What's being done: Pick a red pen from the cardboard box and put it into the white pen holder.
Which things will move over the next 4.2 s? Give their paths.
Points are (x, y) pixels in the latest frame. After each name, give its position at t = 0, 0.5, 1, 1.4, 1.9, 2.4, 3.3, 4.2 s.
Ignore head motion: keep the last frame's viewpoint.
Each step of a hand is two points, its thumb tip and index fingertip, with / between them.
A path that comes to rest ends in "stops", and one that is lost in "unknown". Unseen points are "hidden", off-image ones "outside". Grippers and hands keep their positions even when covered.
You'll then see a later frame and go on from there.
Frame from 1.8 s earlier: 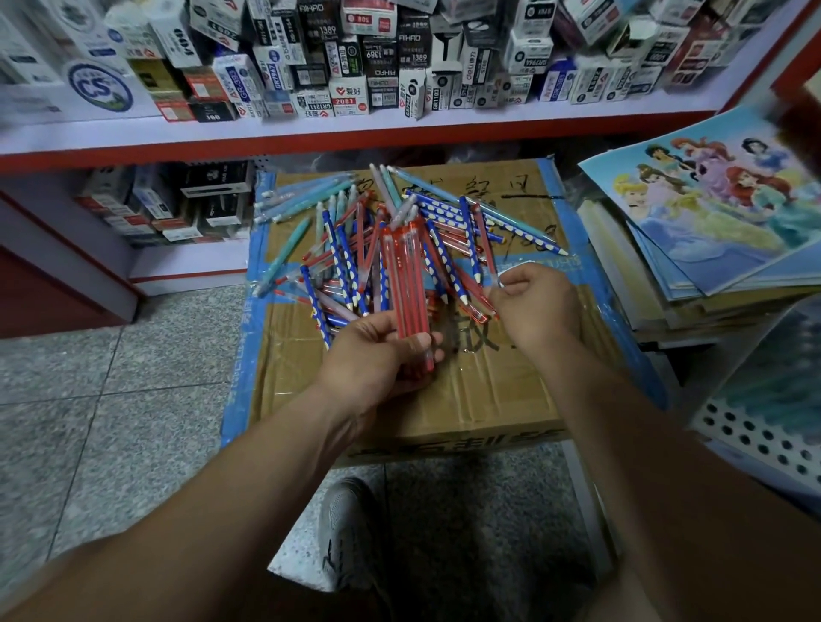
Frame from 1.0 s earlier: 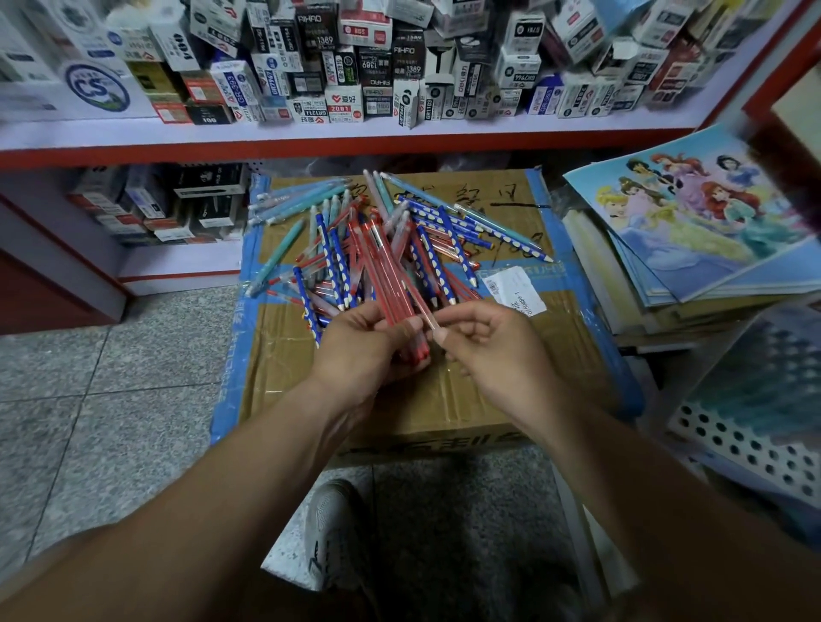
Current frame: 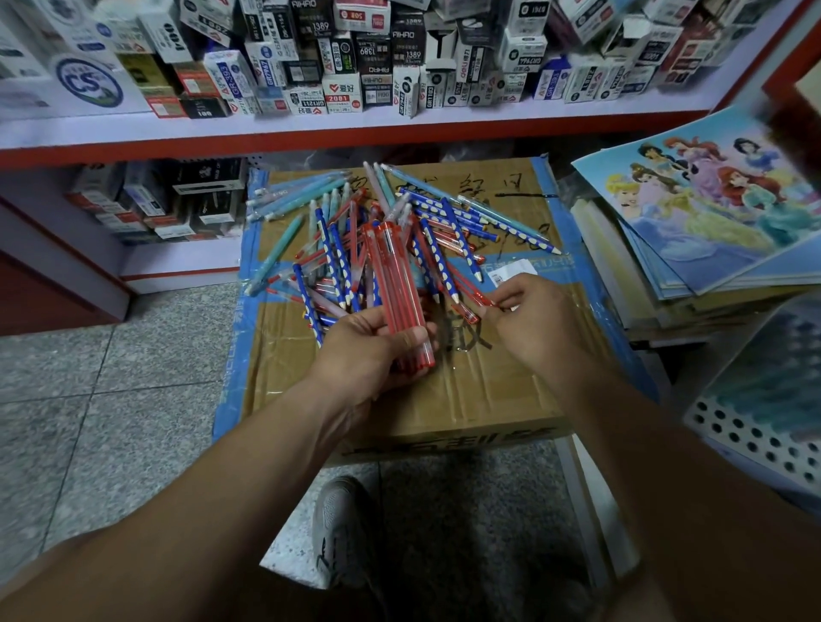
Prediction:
bunch of red pens: (400, 296) (440, 288) (739, 350) outside outside outside outside outside
red pen: (467, 286) (503, 273) outside outside hidden outside hidden hidden
left hand: (424, 336)/(426, 320) (469, 331)/(473, 313) (769, 432)/(779, 408) outside outside outside outside outside
right hand: (481, 307)/(493, 302) (533, 272)/(539, 270) outside unknown

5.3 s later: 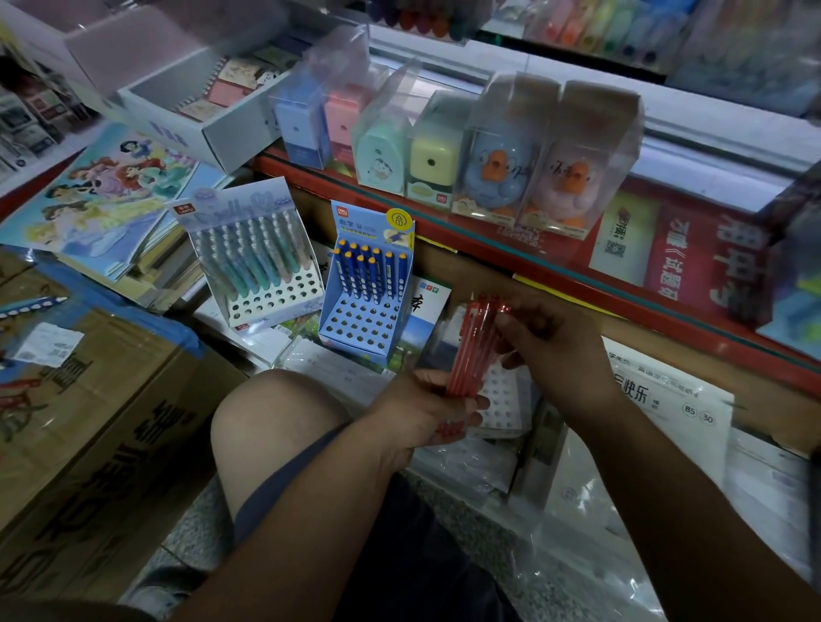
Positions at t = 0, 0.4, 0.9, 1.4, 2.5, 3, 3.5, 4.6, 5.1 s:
bunch of red pens: (467, 365) (441, 350) (440, 349) (442, 349) (451, 354) (453, 354) (454, 354) (478, 354) (448, 340)
red pen: (485, 349) (526, 341) (507, 351) (501, 355) hidden hidden hidden hidden hidden
left hand: (478, 407)/(482, 390) (465, 387)/(465, 369) (464, 385)/(463, 369) (467, 388)/(466, 368) (468, 393)/(472, 374) (472, 391)/(475, 372) (472, 391)/(473, 372) (482, 395)/(493, 382) (462, 382)/(466, 371)
right hand: (505, 319)/(498, 310) (552, 312)/(557, 307) (524, 338)/(528, 324) (512, 349)/(514, 344) (542, 332)/(545, 327) (539, 328)/(541, 322) (543, 328)/(544, 322) (509, 326)/(505, 328) (515, 341)/(517, 334)

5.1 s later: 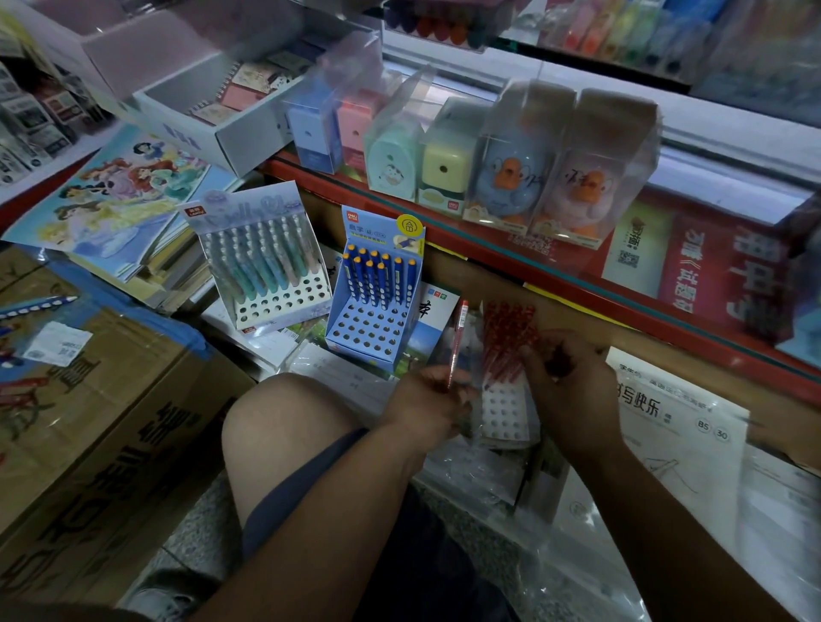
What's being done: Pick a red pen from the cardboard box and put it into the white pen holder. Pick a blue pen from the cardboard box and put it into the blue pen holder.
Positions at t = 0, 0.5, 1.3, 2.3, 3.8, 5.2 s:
left hand: (471, 392)/(475, 380) (468, 392)/(482, 382) (481, 409)/(471, 394) (482, 397)/(469, 386) outside outside
right hand: (525, 351)/(527, 345) (498, 375)/(495, 370) (543, 347)/(543, 330) (516, 368)/(516, 352) outside outside

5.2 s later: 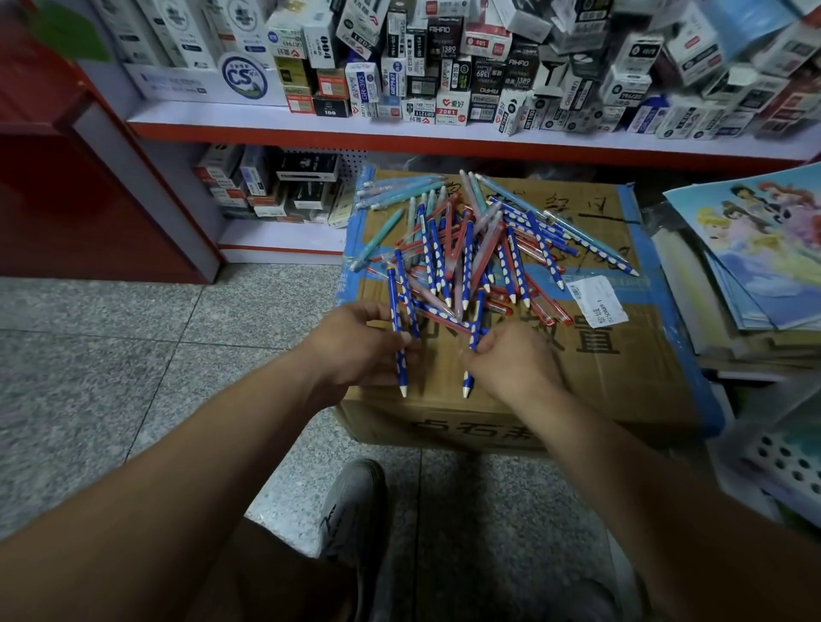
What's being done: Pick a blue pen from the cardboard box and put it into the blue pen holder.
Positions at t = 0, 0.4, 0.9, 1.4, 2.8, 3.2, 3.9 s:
bunch of blue spotted pens: (398, 333) (410, 322) (348, 310) (363, 310) (480, 268) (475, 260) (470, 268)
blue spotted pen: (473, 341) (419, 324) hidden hidden hidden hidden hidden
blue spotted pen: (545, 251) (545, 251) (545, 251) (545, 251) (544, 239) (491, 253) hidden
blue spotted pen: hidden hidden hidden hidden (537, 240) (537, 240) (524, 258)
left hand: (408, 339)/(408, 325) (419, 331)/(429, 326) (357, 307)/(361, 306) (377, 317)/(380, 316) (490, 275)/(501, 268) (489, 268)/(501, 265) (483, 281)/(486, 272)
right hand: (462, 348)/(479, 365) (417, 342)/(422, 347) (405, 322)/(420, 320) (417, 322)/(425, 335) (556, 267)/(558, 262) (505, 293)/(508, 286) (512, 261)/(527, 252)

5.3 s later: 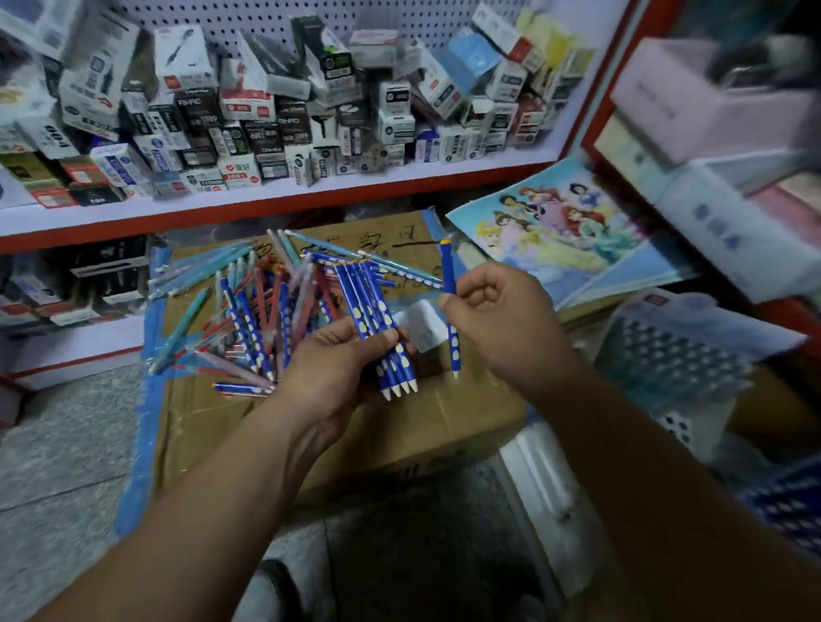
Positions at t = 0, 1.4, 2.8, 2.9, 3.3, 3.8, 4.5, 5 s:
bunch of blue spotted pens: (376, 328) (792, 556) (815, 592) (814, 593) (812, 591) (807, 587) (802, 585) (786, 556)
blue spotted pen: (450, 308) outside hidden hidden hidden hidden hidden hidden
left hand: (395, 340)/(402, 333) (819, 595)/(813, 568) outside outside outside outside outside (813, 608)/outside
right hand: (440, 296)/(453, 299) outside outside outside outside outside outside outside

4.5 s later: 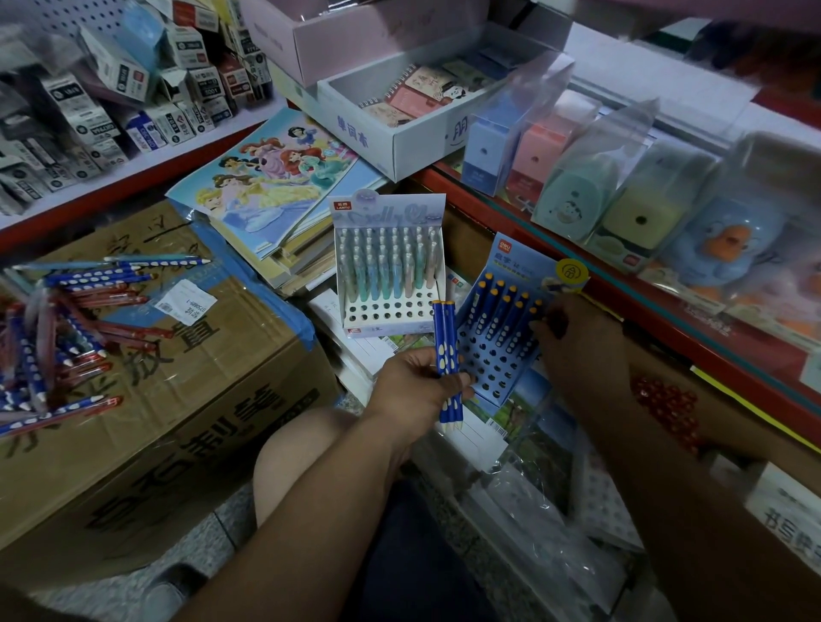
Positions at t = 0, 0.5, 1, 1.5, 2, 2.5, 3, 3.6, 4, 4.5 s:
bunch of blue spotted pens: (448, 363) (433, 350) (420, 347) (420, 346) (448, 348) (427, 331) (427, 331) (443, 331) hidden hidden
blue spotted pen: hidden (485, 334) (473, 318) (469, 310) hidden hidden hidden hidden hidden hidden
blue spotted pen: hidden hidden hidden hidden (457, 341) (488, 318) (485, 317) hidden hidden hidden
left hand: (466, 381)/(464, 368) (453, 374)/(458, 358) (439, 366)/(438, 353) (437, 366)/(438, 353) (460, 371)/(466, 355) (442, 362)/(447, 346) (442, 363)/(447, 348) (444, 365)/(435, 359) (461, 362)/(449, 340) (468, 386)/(460, 331)
right hand: (536, 320)/(545, 319) (497, 294)/(502, 285) (485, 287)/(488, 286) (467, 298)/(479, 299) (455, 310)/(452, 308) (496, 301)/(503, 306) (492, 304)/(499, 288) (477, 311)/(479, 321) (516, 306)/(515, 305) (509, 306)/(516, 300)

